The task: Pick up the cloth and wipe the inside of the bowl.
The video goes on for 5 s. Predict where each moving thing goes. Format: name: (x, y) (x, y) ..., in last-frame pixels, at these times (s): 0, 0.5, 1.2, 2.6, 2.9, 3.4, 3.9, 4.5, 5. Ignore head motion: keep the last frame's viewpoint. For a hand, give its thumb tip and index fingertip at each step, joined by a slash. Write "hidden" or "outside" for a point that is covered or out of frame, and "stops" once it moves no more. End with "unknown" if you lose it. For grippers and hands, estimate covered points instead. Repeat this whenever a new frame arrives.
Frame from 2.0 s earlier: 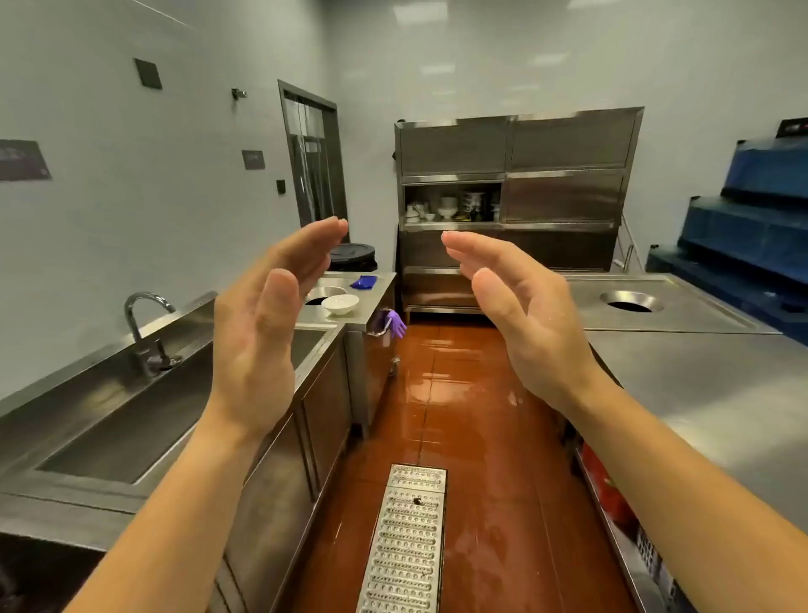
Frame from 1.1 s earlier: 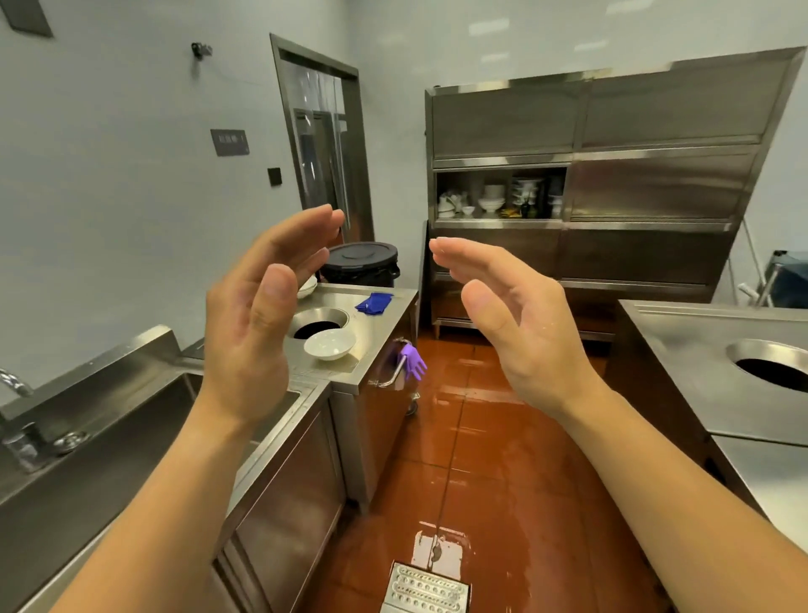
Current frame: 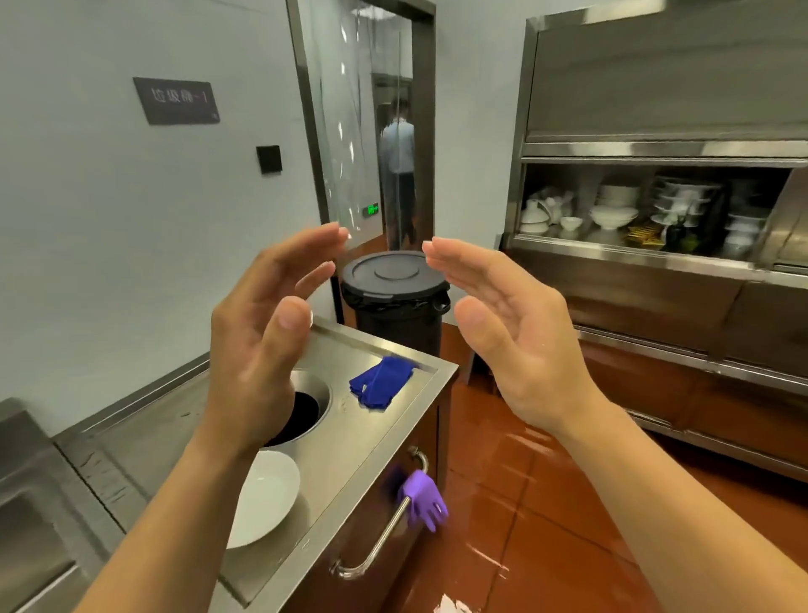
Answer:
blue cloth: (381, 380) (381, 380) (381, 380) (352, 331) (312, 307) (245, 390) (246, 427) (249, 344) (247, 349)
white bowl: (255, 497) (255, 497) (255, 497) (255, 497) (255, 497) (255, 497) (256, 513) (229, 407) (256, 341)
left hand: (292, 278)/(338, 216) (352, 233)/(354, 217) (358, 252)/(344, 255) (355, 340)/(349, 328) (303, 316)/(288, 294) (227, 438)/(209, 436) (233, 538)/(219, 551) (217, 428)/(198, 429) (233, 349)/(232, 358)
right hand: (461, 290)/(435, 241) (415, 229)/(393, 224) (377, 259)/(364, 257) (358, 341)/(350, 334) (305, 317)/(299, 316) (237, 391)/(241, 385) (242, 421)/(246, 421) (249, 336)/(252, 336) (243, 355)/(238, 357)

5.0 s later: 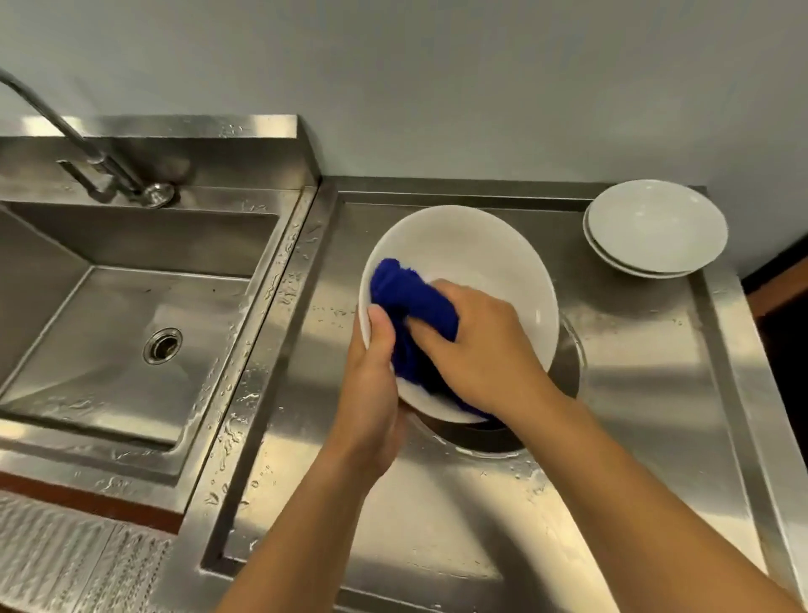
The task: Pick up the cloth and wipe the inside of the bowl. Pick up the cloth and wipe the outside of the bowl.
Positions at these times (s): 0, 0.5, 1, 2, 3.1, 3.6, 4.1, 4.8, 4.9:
blue cloth: (414, 322) (472, 343) (545, 304) (396, 387) (346, 440) (397, 350) (778, 241) (689, 236) (688, 234)
white bowl: (460, 310) (451, 344) (401, 330) (336, 423) (320, 465) (337, 462) stops
white bowl: (656, 225) (656, 225) (656, 225) (656, 225) (656, 225) (656, 225) (656, 225) (656, 225) (637, 231)
left hand: (382, 307)/(411, 293) (386, 337)/(400, 310) (349, 327)/(342, 285) (273, 417)/(285, 402) (279, 450)/(285, 441) (339, 312)/(342, 272) (719, 202)/(717, 170) (612, 227)/(584, 202) (609, 228)/(582, 205)
right hand: (408, 321)/(406, 311) (471, 339)/(477, 318) (532, 289)/(551, 283) (398, 352)/(396, 363) (350, 403)/(346, 400) (403, 335)/(404, 330) (730, 233)/(766, 210) (687, 217)/(689, 211) (688, 216)/(689, 212)

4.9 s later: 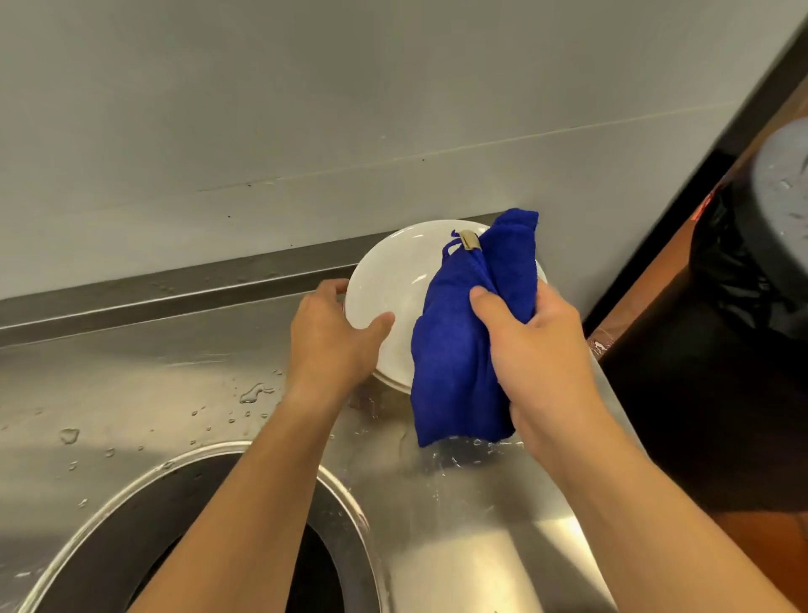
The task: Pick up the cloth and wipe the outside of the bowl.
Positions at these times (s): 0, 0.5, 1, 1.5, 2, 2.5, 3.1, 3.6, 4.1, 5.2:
blue cloth: (467, 335) (483, 334) (479, 297) (49, 553) hidden hidden hidden outside outside hidden
white bowl: (432, 303) (416, 299) (328, 340) hidden hidden hidden hidden hidden outside hidden
left hand: (388, 310)/(346, 278) (347, 289)/(330, 243) (266, 434)/(242, 327) unknown
right hand: (474, 284)/(469, 281) (492, 284)/(485, 284) (507, 251)/(485, 250) outside/(74, 480) unknown

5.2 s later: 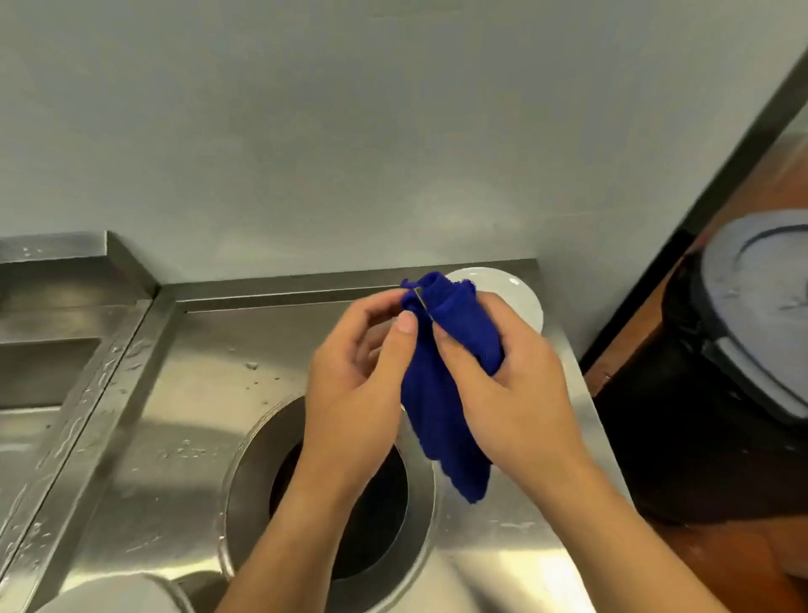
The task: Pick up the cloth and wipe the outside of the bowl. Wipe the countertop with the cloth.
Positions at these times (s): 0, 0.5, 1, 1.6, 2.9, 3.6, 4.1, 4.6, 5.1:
blue cloth: (444, 373) (508, 336) (510, 339) (352, 386) outside outside outside outside (123, 607)
white bowl: (495, 303) (472, 320) (464, 325) (356, 448) outside outside outside outside outside
left hand: (407, 322)/(421, 293) (446, 313)/(427, 308) (438, 329)/(425, 301) (273, 454)/(291, 421) outside outside outside outside outside
right hand: (437, 314)/(428, 304) (516, 301)/(514, 312) (517, 312)/(520, 310) (340, 385)/(349, 360) outside outside outside outside (132, 549)/(117, 527)

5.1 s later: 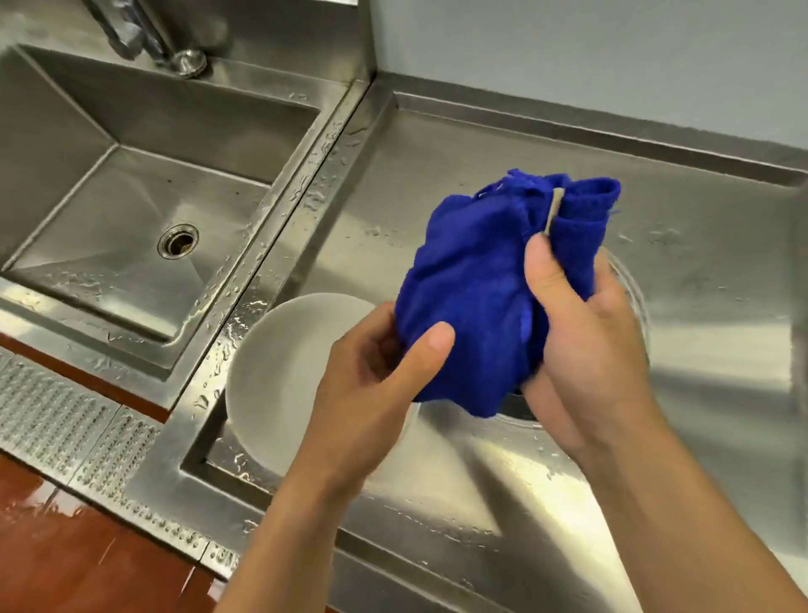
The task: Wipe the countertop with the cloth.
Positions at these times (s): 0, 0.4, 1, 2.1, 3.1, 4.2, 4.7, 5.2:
blue cloth: (495, 291) outside (738, 485) (731, 309) (632, 214) (426, 164) (398, 219) (371, 284)
left hand: (440, 317)/(443, 317) (728, 332)/(761, 303) (688, 442)/(695, 407) (718, 296)/(702, 261) (620, 196)/(621, 170) (408, 155)/(406, 132) (380, 212)/(382, 187) (354, 280)/(359, 238)
right hand: (521, 242)/(507, 218) outside (797, 483)/(799, 448) (736, 299)/(756, 276) (633, 198)/(654, 182) (420, 154)/(428, 136) (391, 213)/(399, 194) (362, 282)/(367, 248)

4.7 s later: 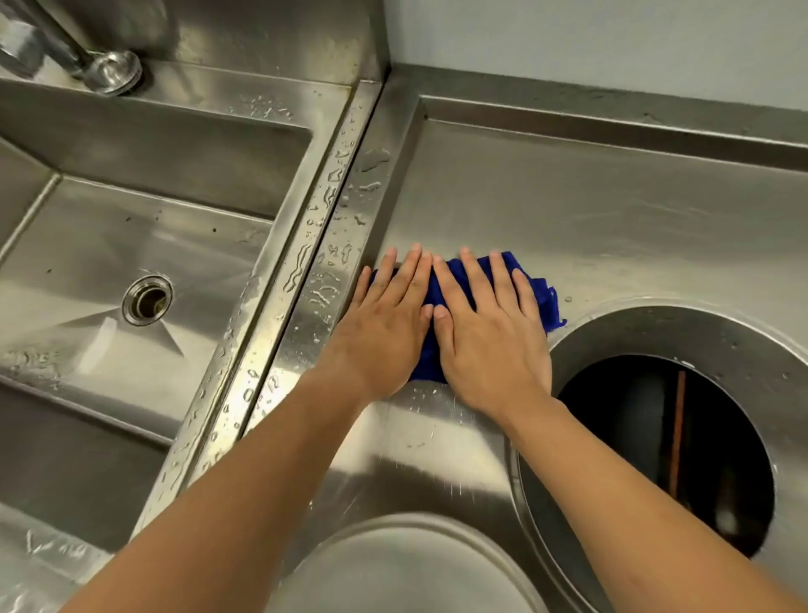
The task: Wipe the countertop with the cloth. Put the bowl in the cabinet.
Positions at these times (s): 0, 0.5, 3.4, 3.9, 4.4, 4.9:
blue cloth: (454, 307) (424, 420) hidden hidden hidden hidden
left hand: (428, 304)/(423, 253) (397, 412)/(397, 343) unknown
right hand: (446, 303)/(449, 263) (413, 425)/(413, 361) unknown

